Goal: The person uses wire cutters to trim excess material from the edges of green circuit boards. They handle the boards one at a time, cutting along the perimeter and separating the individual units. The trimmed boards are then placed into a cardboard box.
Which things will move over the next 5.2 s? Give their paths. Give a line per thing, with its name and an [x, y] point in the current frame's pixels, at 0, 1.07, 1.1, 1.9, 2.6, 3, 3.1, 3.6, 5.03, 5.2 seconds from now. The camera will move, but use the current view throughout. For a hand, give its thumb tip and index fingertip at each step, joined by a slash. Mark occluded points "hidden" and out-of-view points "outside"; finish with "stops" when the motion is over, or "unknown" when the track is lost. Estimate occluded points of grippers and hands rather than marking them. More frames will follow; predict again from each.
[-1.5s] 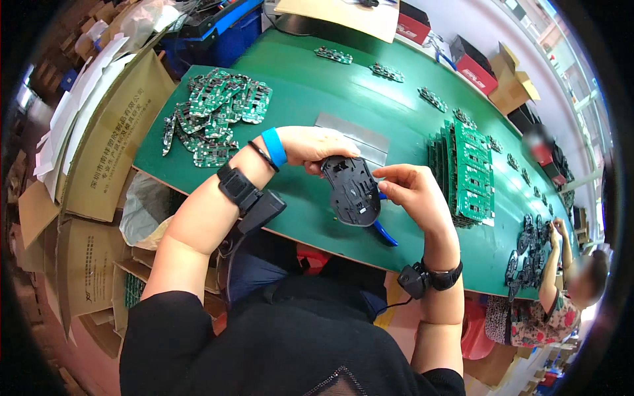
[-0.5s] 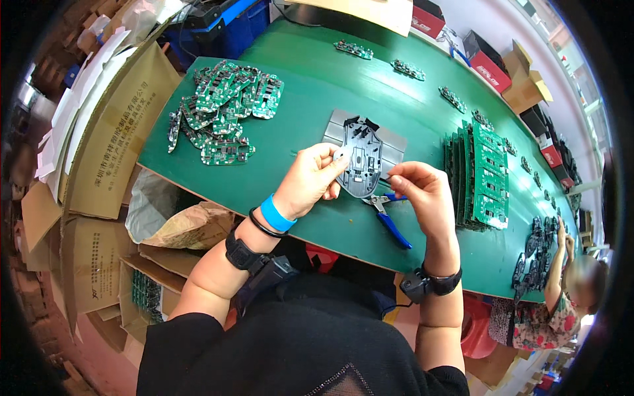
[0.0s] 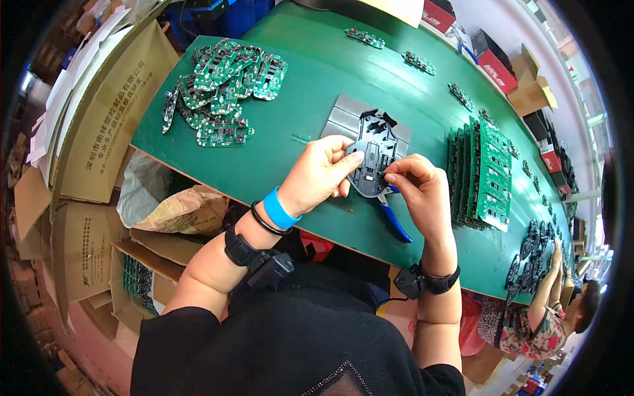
black plastic mouse base: [374, 153] [373, 154] [373, 155] [379, 158] [376, 80] [367, 59] [372, 61] [380, 66] [402, 74] [402, 74]
green four-unit circuit board panel: [494, 174] [494, 174] [494, 174] [494, 174] [494, 174] [494, 174] [494, 174] [494, 174] [494, 154] [381, 148]
left hand: [362, 154]/[366, 152] [361, 154]/[365, 155] [362, 155]/[366, 156] [367, 160]/[370, 162] [363, 79]/[357, 85] [363, 59]/[362, 59] [366, 63]/[366, 63] [368, 64]/[367, 71] [381, 159]/[399, 148] [367, 137]/[395, 127]
right hand: [388, 178]/[389, 174] [391, 173]/[390, 156] [390, 173]/[389, 156] [388, 181]/[384, 164] [402, 166]/[397, 149] [385, 186]/[376, 173] [387, 189]/[378, 176] [386, 193]/[387, 176] [464, 199]/[516, 157] [368, 218]/[424, 151]

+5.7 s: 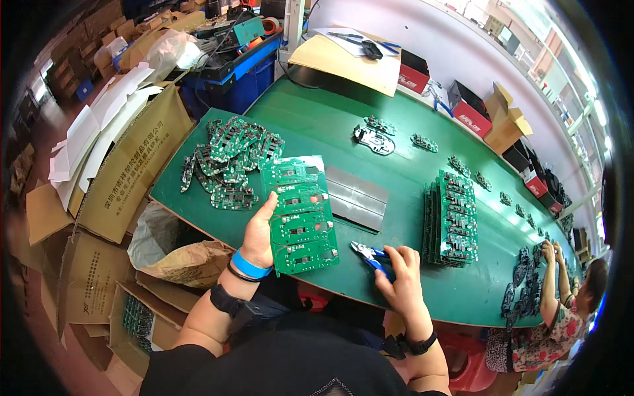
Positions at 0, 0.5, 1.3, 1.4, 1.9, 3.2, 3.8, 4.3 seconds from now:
blue-handled wire cutters: [373, 257] [367, 197] [359, 209] [359, 211] stops
green four-unit circuit board panel: [302, 214] [301, 217] [307, 225] stops
left hand: [272, 189]/[310, 190] [272, 186]/[313, 189] [287, 197]/[317, 196] [290, 200]/[317, 197] stops
right hand: [379, 274]/[388, 248] [364, 222]/[362, 191] [364, 228]/[372, 192] [364, 230]/[372, 193] [361, 230]/[369, 196] [364, 229]/[371, 193] [363, 228]/[370, 194] [360, 233]/[366, 201]

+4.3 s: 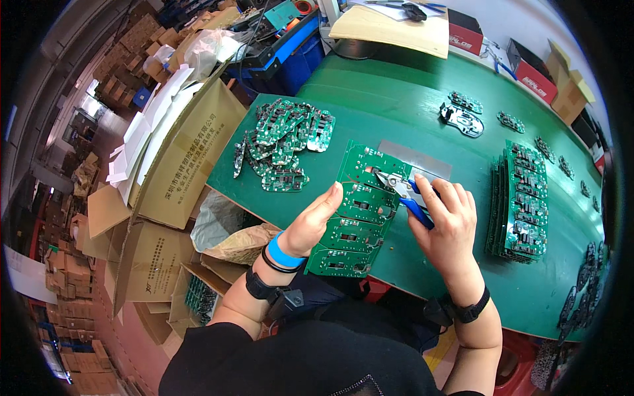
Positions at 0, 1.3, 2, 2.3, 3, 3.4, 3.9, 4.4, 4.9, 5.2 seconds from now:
blue-handled wire cutters: [407, 191] [403, 200] [400, 199] [401, 199] [405, 197] [408, 192] [397, 206] [390, 210] [391, 208] [400, 202]
green four-unit circuit board panel: [358, 210] [349, 189] [363, 191] [363, 191] [358, 195] [343, 201] [347, 177] [360, 175] [358, 173] [351, 176]
left hand: [337, 181]/[370, 174] [314, 161]/[356, 162] [339, 169]/[361, 163] [342, 168]/[365, 162] [327, 163]/[362, 162] [308, 163]/[356, 158] [307, 145]/[352, 142] [328, 144]/[361, 137] [325, 141]/[360, 136] [314, 144]/[356, 141]
right hand: [415, 215]/[420, 178] [413, 218]/[417, 180] [415, 220]/[415, 182] [415, 219]/[414, 179] [416, 217]/[420, 181] [415, 213]/[421, 181] [412, 225]/[413, 184] [407, 231]/[404, 188] [409, 227]/[404, 188] [412, 223]/[414, 186]

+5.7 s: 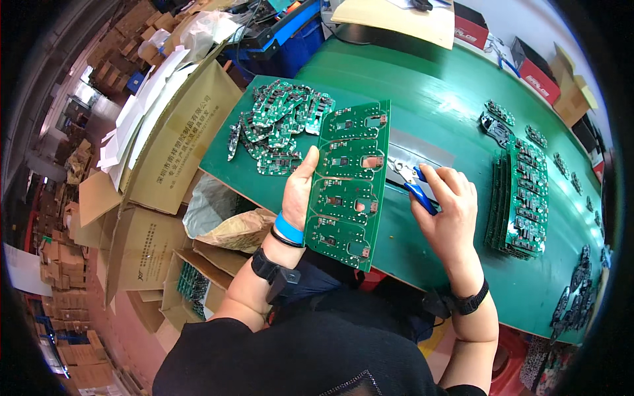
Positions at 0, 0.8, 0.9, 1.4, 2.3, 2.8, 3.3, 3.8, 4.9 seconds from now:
blue-handled wire cutters: [412, 179] [381, 209] [381, 210] [381, 208] [406, 184] [398, 208] [423, 231] stops
green four-unit circuit board panel: [348, 183] [346, 146] [346, 146] [347, 143] [340, 190] [329, 187] [351, 214] [346, 130] [417, 139]
left hand: [313, 143]/[363, 141] [307, 110]/[351, 109] [307, 109]/[352, 108] [307, 108]/[349, 106] [308, 152]/[355, 149] [295, 154]/[342, 147] [318, 164]/[374, 172] [339, 123]/[355, 97] [427, 140]/[441, 130]
right hand: [418, 201]/[425, 167] [398, 231]/[393, 188] [398, 230]/[394, 187] [401, 228]/[394, 188] [412, 202]/[416, 171] [411, 225]/[410, 192] [405, 224]/[415, 193] [404, 211]/[410, 208] [415, 198]/[417, 199]

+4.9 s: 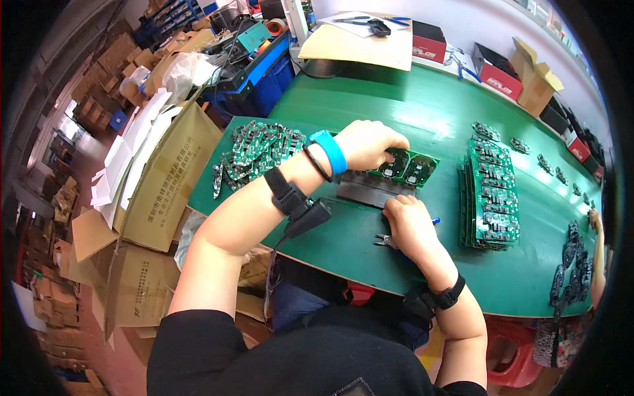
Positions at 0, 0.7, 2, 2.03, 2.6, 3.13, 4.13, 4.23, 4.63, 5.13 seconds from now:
green four-unit circuit board panel: [381, 160] [378, 139] [379, 162] [379, 162] [381, 155] hidden hidden hidden hidden hidden
small green circuit board: hidden hidden hidden hidden hidden [373, 91] [459, 113] stops
small green circuit board: hidden hidden hidden hidden hidden [354, 107] [404, 101] [394, 102] [410, 97] [410, 97]
small green circuit board: hidden hidden hidden hidden hidden [388, 187] [412, 177] [409, 175] [423, 165] [363, 88]
small green circuit board: hidden hidden hidden hidden hidden [415, 198] [419, 199] [418, 198] [435, 187] [435, 187]
left hand: [390, 160]/[403, 149] [400, 130]/[389, 126] [369, 157]/[369, 153] [368, 159]/[369, 153] [378, 129]/[369, 131] [376, 77]/[367, 82] [398, 73]/[397, 84] [380, 72]/[384, 84] [420, 120]/[429, 126] [358, 84]/[355, 81]
right hand: [388, 215]/[390, 215] [411, 188]/[425, 185] [405, 162]/[408, 154] [404, 162]/[407, 154] [401, 140]/[408, 137] [399, 195]/[403, 185] [406, 189]/[413, 181] [406, 188]/[412, 179] [423, 178]/[429, 170] [425, 175]/[427, 162]

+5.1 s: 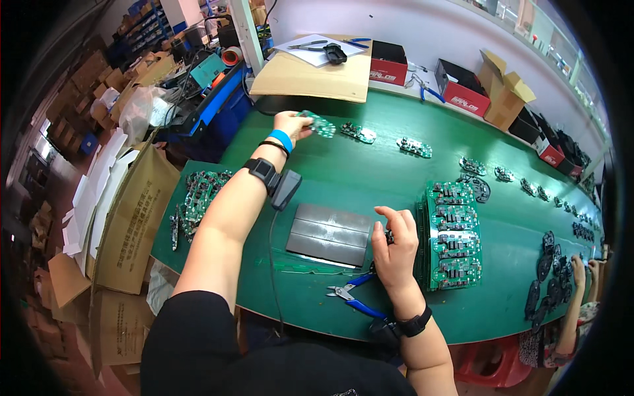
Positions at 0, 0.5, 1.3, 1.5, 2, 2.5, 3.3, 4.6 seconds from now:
blue-handled wire cutters: [352, 294] [352, 294] [352, 294] [352, 294] [352, 294] [352, 294] [352, 294] [364, 279]
green four-unit circuit board panel: [455, 234] [455, 234] [455, 234] [455, 234] [455, 234] [450, 201] [476, 211] [108, 268]
small green circuit board: [387, 238] [388, 238] [331, 168] [279, 125] [264, 130] [244, 155] stops
thin green board edge strip: hidden hidden [319, 244] [288, 271] [299, 270] [284, 272] [261, 274] [261, 274]
left hand: [313, 119]/[309, 116] [367, 191]/[376, 180] [326, 164]/[326, 157] [280, 125]/[275, 122] [254, 121]/[245, 125] [364, 387]/[383, 370] [326, 307]/[334, 290] [88, 212]/[92, 183]
right hand: [378, 225]/[380, 211] [379, 227]/[389, 209] [350, 245]/[349, 244] [338, 264]/[337, 259] [345, 279]/[348, 273] [418, 241]/[427, 224] [457, 253]/[484, 209] [367, 295]/[365, 265]

